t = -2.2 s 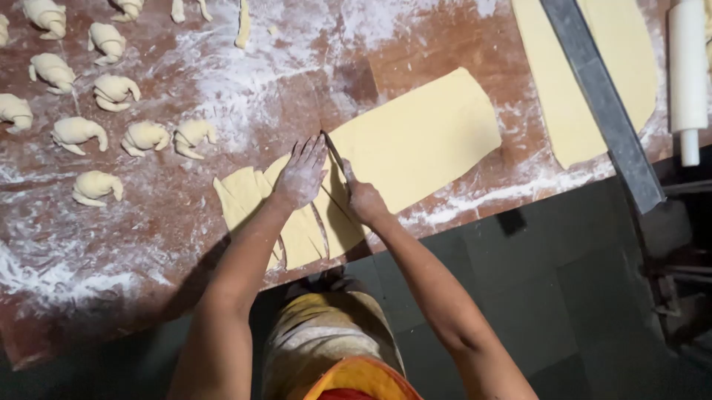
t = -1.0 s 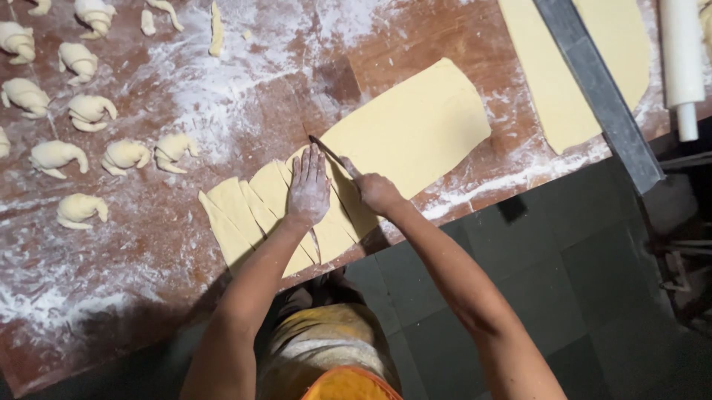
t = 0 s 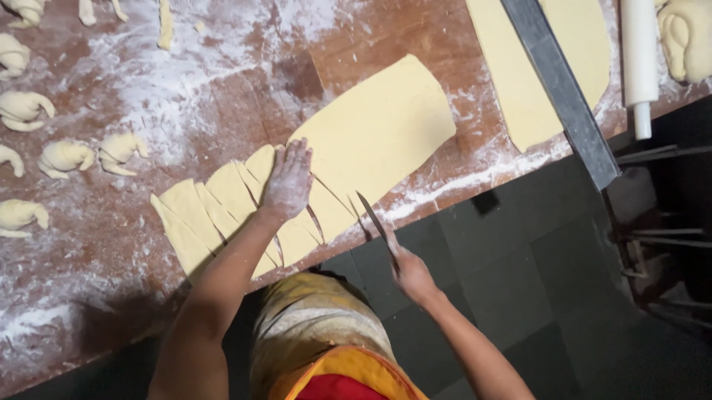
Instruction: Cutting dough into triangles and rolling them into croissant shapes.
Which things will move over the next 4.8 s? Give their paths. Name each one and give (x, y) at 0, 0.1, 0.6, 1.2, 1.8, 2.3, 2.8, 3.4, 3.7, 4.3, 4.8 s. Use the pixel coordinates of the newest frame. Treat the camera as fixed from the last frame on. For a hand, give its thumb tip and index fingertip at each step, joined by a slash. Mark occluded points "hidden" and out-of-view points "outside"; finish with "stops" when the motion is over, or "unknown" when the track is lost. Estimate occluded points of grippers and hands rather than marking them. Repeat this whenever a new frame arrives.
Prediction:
black-handled knife: (378, 226) (362, 202) (329, 152) (378, 252) (343, 157) (349, 174) (415, 240) (354, 140) (354, 144) (407, 246) (357, 135)
left hand: (313, 176)/(307, 148) (319, 175)/(315, 147) (317, 175)/(316, 146) (314, 171)/(315, 143) (325, 164)/(313, 135) (328, 164)/(313, 135) (332, 161)/(320, 132) (342, 158)/(340, 128) (340, 152)/(337, 126) (332, 149)/(329, 120) (353, 151)/(342, 121)
right hand: (392, 258)/(392, 224) (374, 229)/(374, 197) (340, 178)/(339, 148) (395, 286)/(389, 250) (368, 186)/(354, 151) (368, 201)/(357, 164) (433, 276)/(427, 237) (368, 170)/(363, 134) (370, 179)/(364, 142) (422, 279)/(420, 244) (378, 161)/(363, 127)

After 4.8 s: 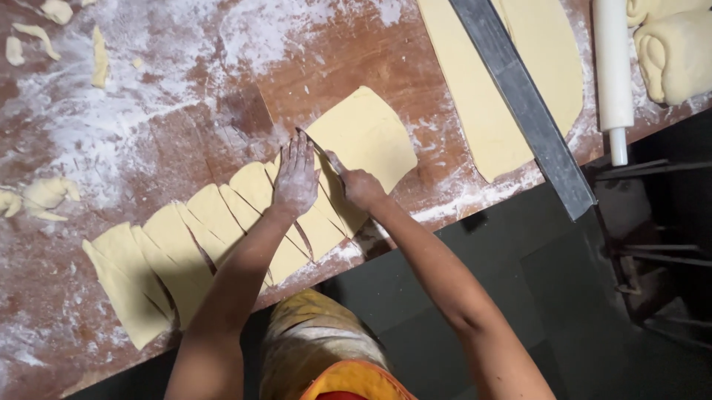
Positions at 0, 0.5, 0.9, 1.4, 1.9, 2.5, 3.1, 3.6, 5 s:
black-handled knife: (325, 157) (377, 220) (399, 235) (348, 144) (361, 184) (388, 205) (353, 143) (427, 228) (372, 154)
left hand: (320, 173)/(307, 143) (321, 167)/(308, 138) (329, 161)/(319, 133) (332, 159)/(328, 130) (328, 154)/(325, 126) (337, 155)/(332, 127) (350, 159)/(334, 130) (342, 155)/(326, 127) (359, 155)/(352, 127)
right hand: (347, 182)/(330, 148) (390, 242)/(386, 214) (407, 262)/(411, 229) (364, 181)/(356, 139) (369, 214)/(370, 177) (397, 231)/(398, 202) (375, 169)/(359, 137) (449, 256)/(439, 225) (388, 189)/(382, 150)

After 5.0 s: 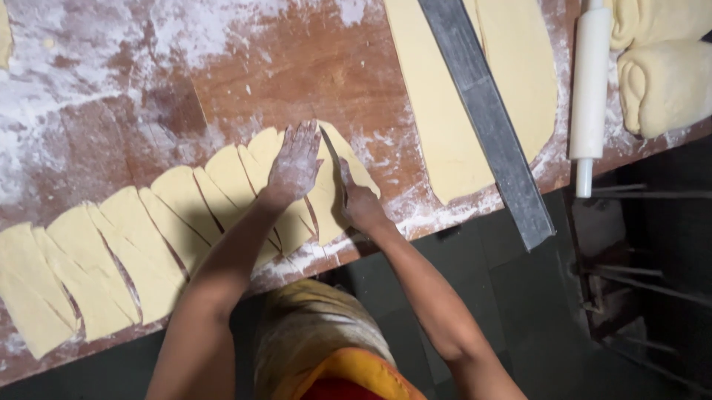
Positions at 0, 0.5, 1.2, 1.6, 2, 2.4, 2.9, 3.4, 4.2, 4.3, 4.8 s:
black-handled knife: (336, 163) (347, 190) (349, 203) (358, 233) (382, 273) (395, 241) (329, 148) (328, 141) (388, 197) (387, 178) (376, 152)
short narrow dough triangle: hidden (330, 184) (330, 184) (330, 184) (330, 184) (321, 163) (316, 163) (311, 152) (198, 33) stops
long curved dough triangle: hidden (346, 166) (346, 166) (346, 166) (346, 166) (346, 166) (346, 166) (346, 166) (346, 166) (330, 155) (337, 187)
left hand: (322, 162)/(316, 133) (319, 160)/(312, 130) (316, 159)/(308, 127) (315, 158)/(308, 126) (312, 138)/(292, 106) (303, 121)/(301, 108) (306, 127)/(295, 115) (310, 116)/(299, 108) (307, 87)/(302, 62) (311, 125)/(301, 91) (345, 201)/(352, 177)
right hand: (349, 200)/(346, 160) (355, 219)/(353, 178) (360, 238)/(361, 199) (367, 264)/(368, 229) (386, 301)/(387, 273) (393, 269)/(404, 244) (339, 178)/(341, 143) (339, 175)/(338, 135) (387, 222)/(395, 201) (389, 204)/(398, 184) (330, 213)/(330, 175)

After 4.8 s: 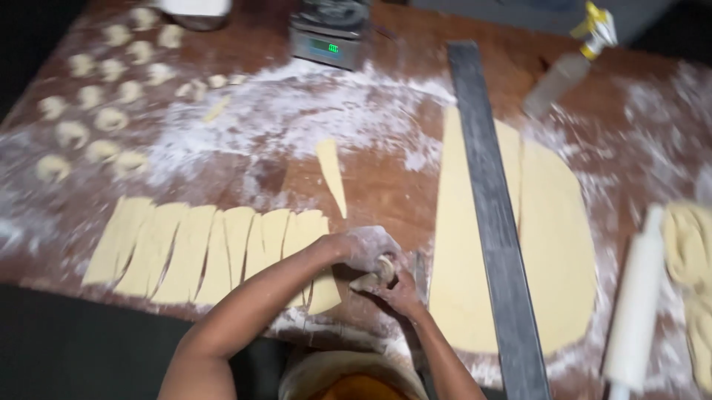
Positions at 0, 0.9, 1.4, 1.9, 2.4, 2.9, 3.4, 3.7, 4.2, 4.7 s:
black-handled knife: (421, 278) (421, 278) (421, 278) (421, 278) (421, 278) (416, 259) (415, 265) (409, 253) (250, 274) (131, 198)
long curved dough triangle: (383, 270) (381, 257) (406, 234) (443, 239) (388, 230) (361, 240) stops
wide-based dough triangle: (103, 251) (103, 251) (103, 251) (103, 251) (103, 251) (103, 251) (103, 251) (103, 251) (143, 216) (104, 193)
left hand: (381, 271)/(394, 257) (374, 280)/(398, 232) (402, 261)/(410, 265) (340, 249)/(344, 258) (342, 165)/(341, 176) (315, 278)/(316, 275) (283, 324)/(280, 318) (161, 293)/(146, 290) (134, 234)/(121, 232) (94, 193)/(104, 179)
right hand: (368, 286)/(382, 259) (393, 258)/(388, 242) (405, 224)/(413, 218) (528, 226)/(537, 223) (437, 278)/(444, 282) (412, 283)/(426, 273) (411, 288)/(423, 281) (402, 268)/(404, 270) (250, 295)/(250, 288) (137, 214)/(138, 212)

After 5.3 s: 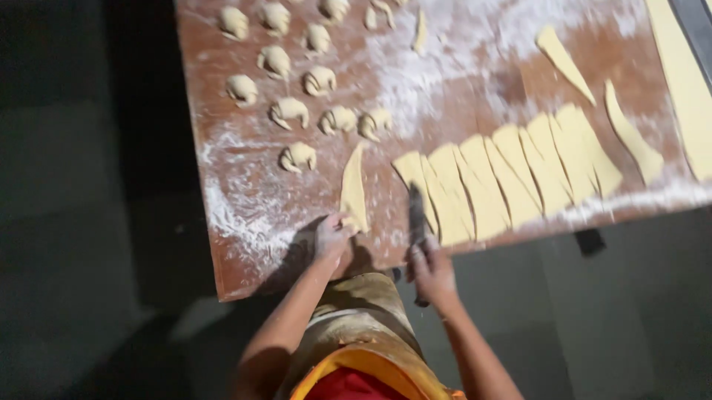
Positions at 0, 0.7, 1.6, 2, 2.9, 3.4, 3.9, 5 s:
black-handled knife: (417, 231) (377, 270) (409, 198) (422, 177) (440, 217) stops
wide-based dough triangle: (354, 193) (366, 211) (381, 234) (381, 234) (381, 234) (394, 234) stops
left hand: (353, 227)/(350, 213) (357, 254)/(355, 239) (363, 180)/(348, 166) (389, 96)/(387, 77) (394, 263)/(384, 256) (399, 272)/(396, 255) (387, 280)/(400, 262) (386, 277)/(397, 268)
right hand: (413, 250)/(410, 255) (379, 300)/(385, 283) (396, 213)/(402, 216) (399, 211)/(409, 192) (426, 274)/(426, 259) (413, 280)/(412, 266) (402, 280)/(402, 271) (412, 282)/(407, 266)

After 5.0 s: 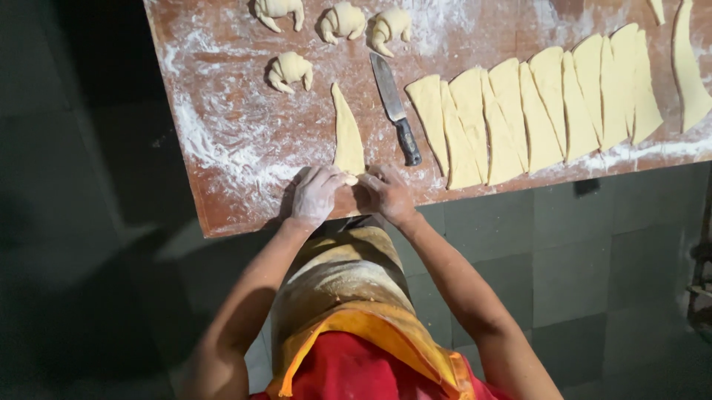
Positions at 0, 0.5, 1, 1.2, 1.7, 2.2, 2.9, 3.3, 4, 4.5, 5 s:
black-handled knife: (395, 109) (395, 109) (395, 109) (395, 109) (395, 109) (395, 109) (395, 109) (395, 109) (395, 109) (389, 89) (453, 76)
left hand: (335, 187)/(349, 177) (334, 177)/(342, 170) (325, 196)/(332, 182) (337, 216)/(340, 191) (343, 180)/(343, 160) (342, 182)/(342, 173) (353, 207)/(352, 190) (346, 217)/(343, 194) (356, 208)/(332, 169) (350, 199)/(335, 167) (345, 195)/(347, 177)
right hand: (365, 194)/(360, 176) (362, 180)/(355, 167) (363, 192)/(361, 168) (362, 212)/(360, 184) (357, 180)/(359, 162) (327, 118)/(337, 106) (341, 76)/(337, 56) (352, 215)/(358, 180) (351, 203)/(369, 165) (382, 160)/(397, 135) (438, 126)/(452, 111)

